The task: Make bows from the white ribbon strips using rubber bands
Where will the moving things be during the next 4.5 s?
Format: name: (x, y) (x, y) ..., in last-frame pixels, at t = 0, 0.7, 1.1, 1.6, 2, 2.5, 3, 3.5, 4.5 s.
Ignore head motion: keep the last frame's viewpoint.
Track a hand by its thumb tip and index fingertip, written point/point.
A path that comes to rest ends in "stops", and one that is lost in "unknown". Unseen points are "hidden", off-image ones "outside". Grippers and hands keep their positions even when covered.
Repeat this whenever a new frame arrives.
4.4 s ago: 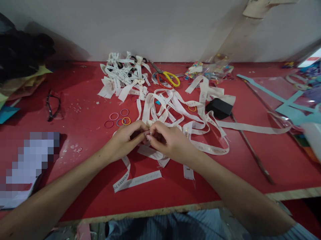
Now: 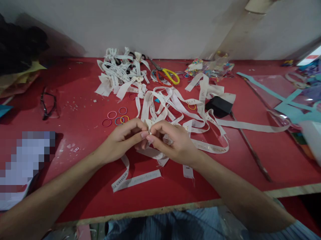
white ribbon bow with yellow band: (149, 128) (149, 132) (150, 132) (149, 131) (148, 131) (144, 131) (142, 132) (142, 133) (145, 129)
left hand: (148, 132)/(145, 137) (146, 133)/(145, 138) (146, 135)/(145, 140) (146, 135)/(144, 139) (148, 139)/(140, 138) (140, 134)/(133, 136) (144, 132)/(129, 138) (142, 133)/(127, 140) (145, 129)/(135, 134)
right hand: (148, 139)/(151, 140) (157, 131)/(153, 137) (160, 130)/(161, 129) (148, 139)/(145, 121) (146, 139)/(147, 123) (145, 138)/(151, 136) (145, 139)/(148, 137) (146, 134)/(148, 136) (150, 129)/(147, 128)

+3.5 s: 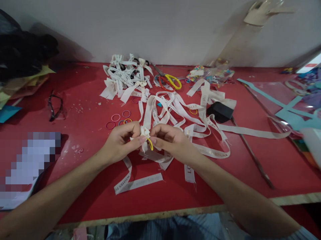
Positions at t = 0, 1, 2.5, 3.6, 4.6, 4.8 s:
white ribbon bow with yellow band: (145, 137) (148, 133) (149, 135) (151, 138) (153, 137) (156, 134)
left hand: (146, 136)/(131, 143) (149, 133)/(139, 137) (148, 135)/(142, 143) (148, 133)/(145, 145) (154, 143)/(147, 147) (152, 145)/(150, 141)
right hand: (149, 138)/(151, 140) (153, 133)/(150, 131) (160, 131)/(157, 131) (155, 136)/(153, 133) (151, 135)/(153, 136) (158, 125)/(160, 130)

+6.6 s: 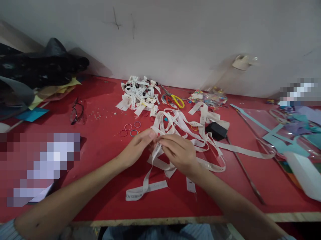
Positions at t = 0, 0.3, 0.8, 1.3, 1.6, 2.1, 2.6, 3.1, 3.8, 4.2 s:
white printed ribbon strip: (155, 152) (165, 157) (163, 147) (159, 149) (162, 152) (163, 143) (167, 151) (166, 165) (156, 133) (152, 134)
left hand: (157, 133)/(156, 144) (169, 155)/(164, 159) (162, 152)/(168, 150) (162, 149)/(165, 161) (167, 166)/(171, 186) (166, 159)/(178, 163) (165, 147)/(181, 174) (171, 167)/(183, 194) (174, 136)/(183, 133) (167, 134)/(175, 135)
right hand: (164, 145)/(154, 143) (170, 142)/(161, 138) (182, 134)/(174, 131) (167, 148)/(155, 137) (169, 141)/(159, 137) (174, 134)/(167, 128) (183, 139)/(175, 132) (172, 149)/(164, 144) (166, 152)/(161, 147) (159, 158)/(156, 146)

